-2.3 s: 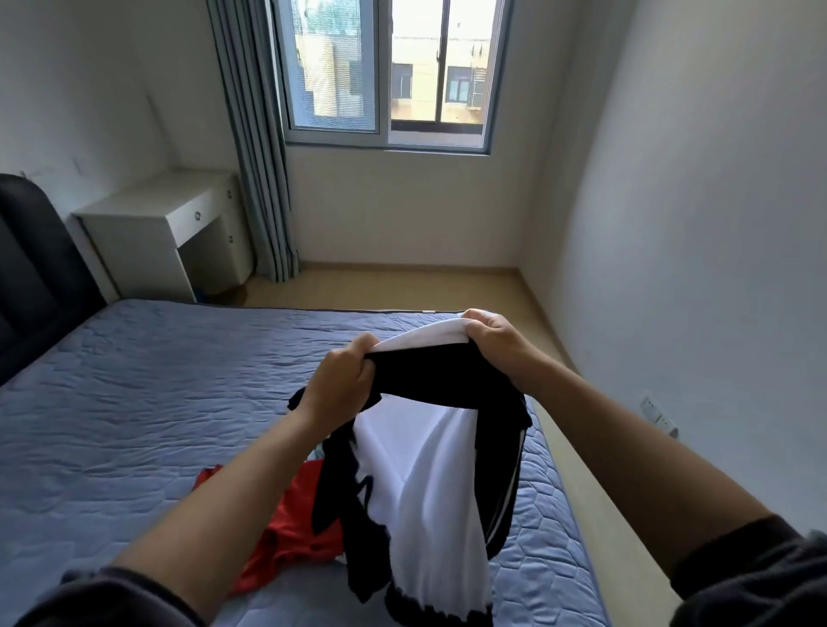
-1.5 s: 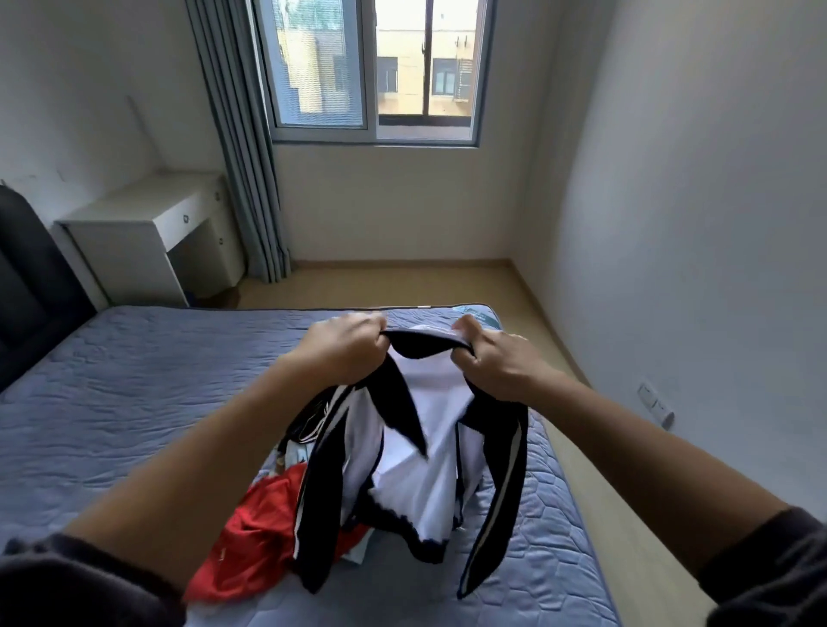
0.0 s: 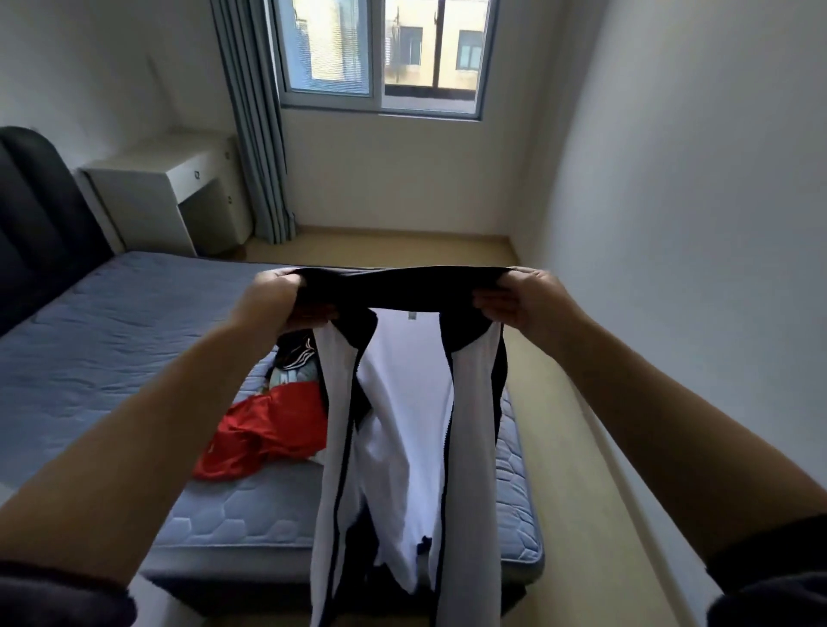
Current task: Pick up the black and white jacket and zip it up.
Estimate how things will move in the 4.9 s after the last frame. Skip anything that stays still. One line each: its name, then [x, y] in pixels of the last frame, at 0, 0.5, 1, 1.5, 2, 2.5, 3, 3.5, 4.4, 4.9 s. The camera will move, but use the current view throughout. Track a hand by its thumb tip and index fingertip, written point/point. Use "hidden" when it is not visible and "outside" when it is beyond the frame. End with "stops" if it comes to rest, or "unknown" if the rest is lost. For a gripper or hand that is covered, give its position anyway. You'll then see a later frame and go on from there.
black and white jacket: [407, 433] [396, 383] [392, 414] [392, 425] stops
left hand: [303, 288]/[326, 284] [369, 300]/[372, 291] [359, 456]/[366, 457] [386, 499]/[383, 508] [365, 503]/[364, 505] [382, 508]/[381, 514] [387, 506]/[380, 509] [393, 482]/[393, 486] [393, 477]/[393, 489] [393, 476]/[393, 482]
right hand: [496, 283]/[479, 279] [430, 300]/[433, 290] [420, 453]/[417, 450] [407, 519]/[415, 507] [470, 504]/[478, 504] [413, 503]/[421, 516] [409, 492]/[412, 494] [408, 487]/[405, 484] stops

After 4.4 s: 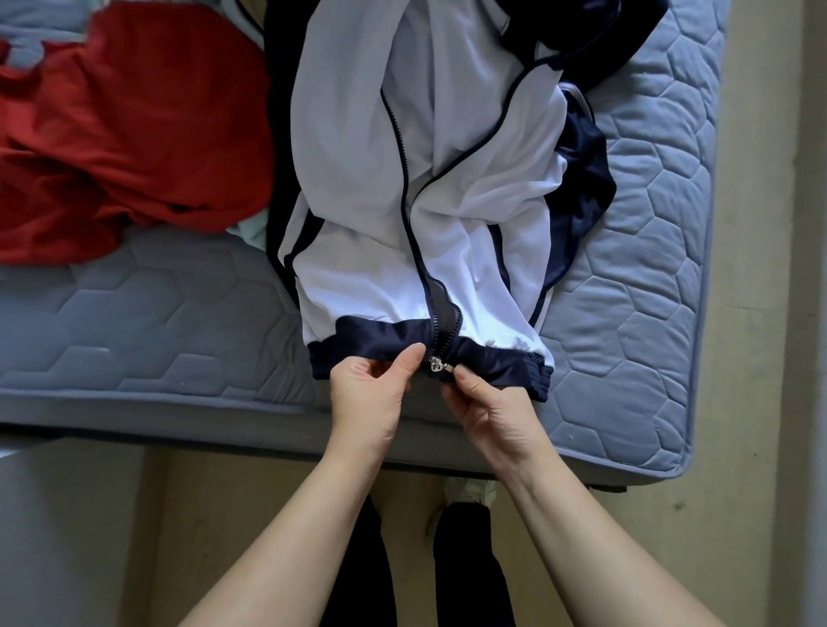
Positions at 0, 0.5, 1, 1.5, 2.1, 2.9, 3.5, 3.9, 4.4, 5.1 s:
black and white jacket: [426, 181] [425, 183] [424, 185] [426, 187] [425, 184] [423, 190] [423, 196] [426, 200] [428, 204] [421, 194]
left hand: [417, 343]/[413, 372] [418, 340]/[416, 361] [412, 342]/[409, 373] [424, 349]/[422, 374] [430, 364]/[427, 389] [421, 363]/[422, 378] [420, 378]/[425, 393] [447, 379]/[445, 389] [452, 371]/[447, 379] [422, 356]/[430, 373]
right hand: [453, 372]/[450, 348] [452, 371]/[451, 348] [445, 373]/[445, 353] [453, 356]/[463, 342] [461, 366]/[463, 365] [443, 390]/[449, 389] [434, 425]/[441, 426] [452, 437]/[470, 451] [451, 441]/[458, 458] [451, 385]/[445, 376]

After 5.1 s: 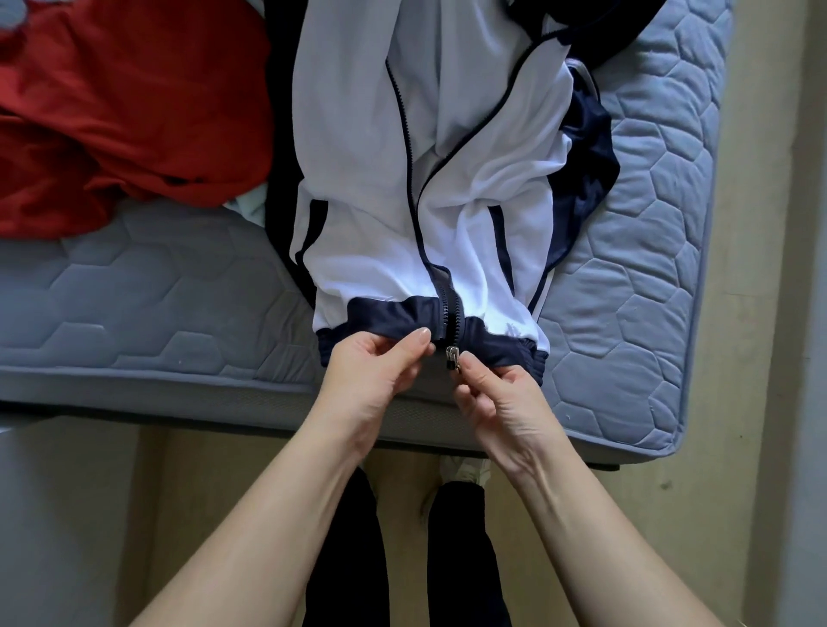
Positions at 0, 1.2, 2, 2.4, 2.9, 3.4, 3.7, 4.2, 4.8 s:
black and white jacket: [429, 165] [431, 169] [426, 169] [428, 170] [433, 163] [435, 149] [439, 166] [439, 146] [453, 181]
left hand: [427, 331]/[436, 347] [438, 334]/[439, 355] [418, 348]/[413, 371] [415, 358]/[391, 383] [383, 363]/[356, 368] [429, 322]/[415, 334] [390, 368]/[369, 379] [417, 321]/[412, 327] [416, 310]/[401, 323]
right hand: [456, 360]/[450, 351] [459, 334]/[469, 330] [428, 371]/[435, 389] [451, 365]/[436, 378] [440, 312]/[427, 314] [456, 281]/[451, 286] [468, 236]/[462, 236] [484, 211]/[481, 209] [530, 135]/[535, 129]

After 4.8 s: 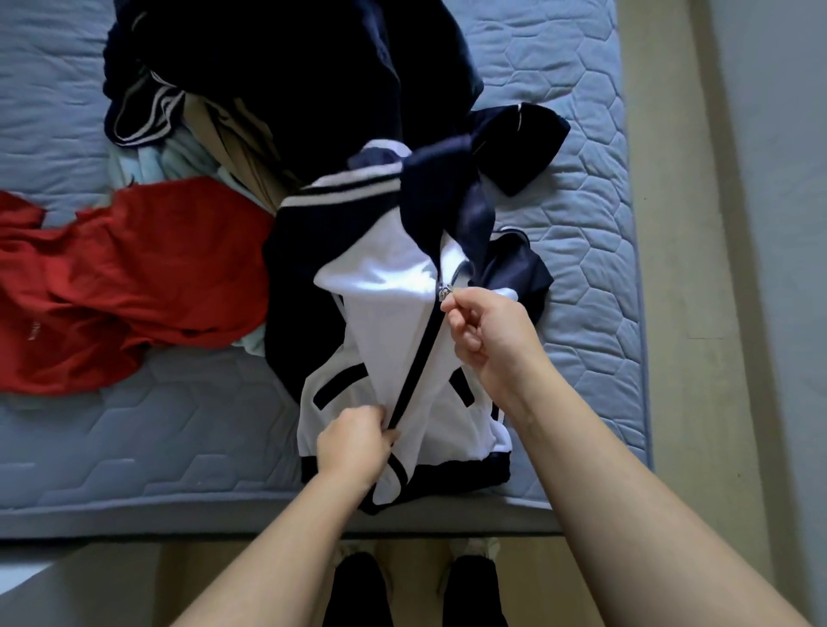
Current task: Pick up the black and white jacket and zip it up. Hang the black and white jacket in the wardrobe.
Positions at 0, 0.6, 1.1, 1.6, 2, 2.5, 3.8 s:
black and white jacket: [403, 330] [423, 329] [434, 339] [407, 408] hidden hidden hidden
left hand: [393, 422]/[380, 437] [441, 215]/[415, 222] [402, 212]/[430, 191] unknown
right hand: [448, 305]/[446, 310] [472, 306]/[464, 320] [464, 365]/[460, 387] [484, 241]/[481, 287] unknown

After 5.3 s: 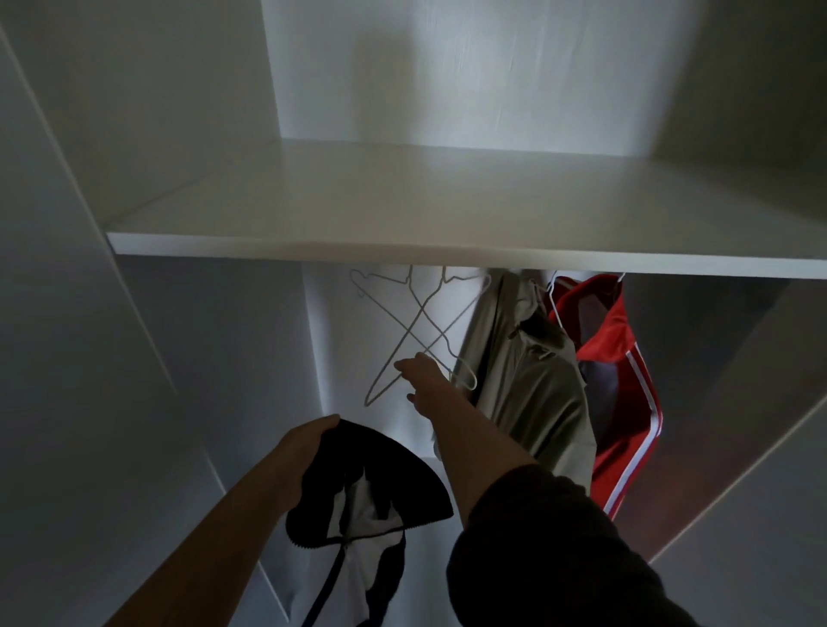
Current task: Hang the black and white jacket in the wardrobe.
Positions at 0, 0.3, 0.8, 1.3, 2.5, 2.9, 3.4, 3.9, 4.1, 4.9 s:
black and white jacket: [362, 517] [356, 538] [350, 513] [335, 515] [390, 512] [385, 517] [435, 544] outside outside outside
pale pink wire hanger: [433, 323] [428, 328] [418, 314] [445, 343] [485, 320] [492, 317] [560, 387] outside outside hidden
left hand: [341, 418]/[356, 437] [333, 427]/[340, 448] [330, 406]/[344, 423] [344, 395]/[355, 416] [402, 393]/[406, 417] [410, 402]/[414, 422] [462, 405]/[462, 428] [566, 508]/[572, 542] [608, 584]/outside outside
right hand: [391, 365]/[414, 357] [393, 361]/[387, 364] [387, 346]/[375, 340] [455, 389]/[445, 395] [530, 368]/[523, 385] [543, 359]/[535, 378] [612, 469]/[599, 491] [722, 612]/outside outside outside

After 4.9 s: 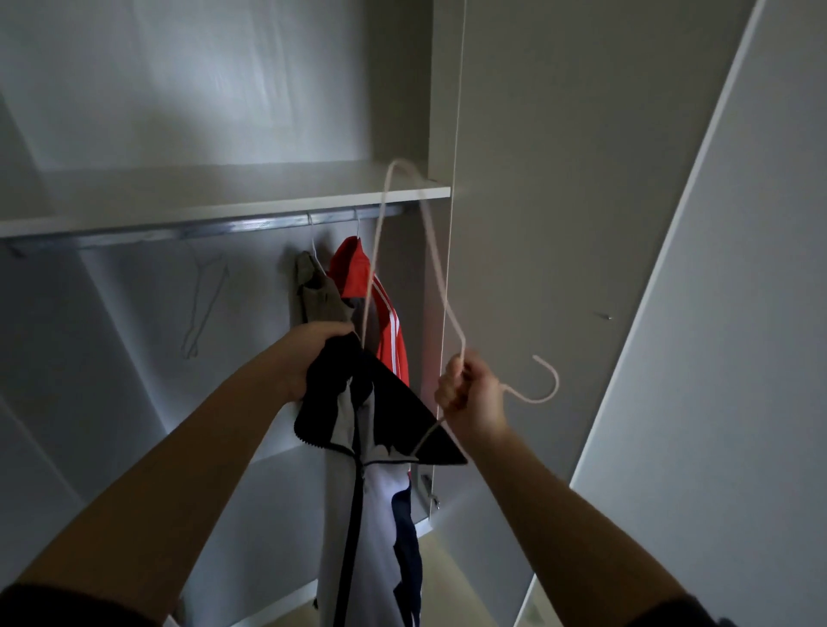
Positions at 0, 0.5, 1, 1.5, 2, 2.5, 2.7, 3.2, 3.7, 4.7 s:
black and white jacket: [368, 491] [368, 463] [357, 455] [373, 467] [406, 463] [436, 491] [437, 487] [457, 470] [414, 420] [318, 369]
pale pink wire hanger: [420, 349] [393, 378] [394, 372] [406, 404] [426, 397] [441, 423] [459, 412] [473, 382] [415, 322] [316, 323]
left hand: [356, 329]/[360, 348] [283, 292]/[292, 311] [297, 263]/[311, 278] [291, 306]/[280, 326] [332, 310]/[317, 317] [413, 352]/[408, 358] [422, 325]/[412, 334] [411, 334]/[413, 337] [315, 323]/[313, 345] [242, 312]/[250, 277]
right hand: [454, 357]/[461, 378] [439, 379]/[450, 411] [431, 370]/[444, 408] [439, 403]/[460, 434] [451, 388]/[470, 421] [429, 401]/[425, 423] [440, 393]/[445, 418] [445, 373]/[441, 384] [409, 305]/[406, 318] [314, 317]/[313, 327]

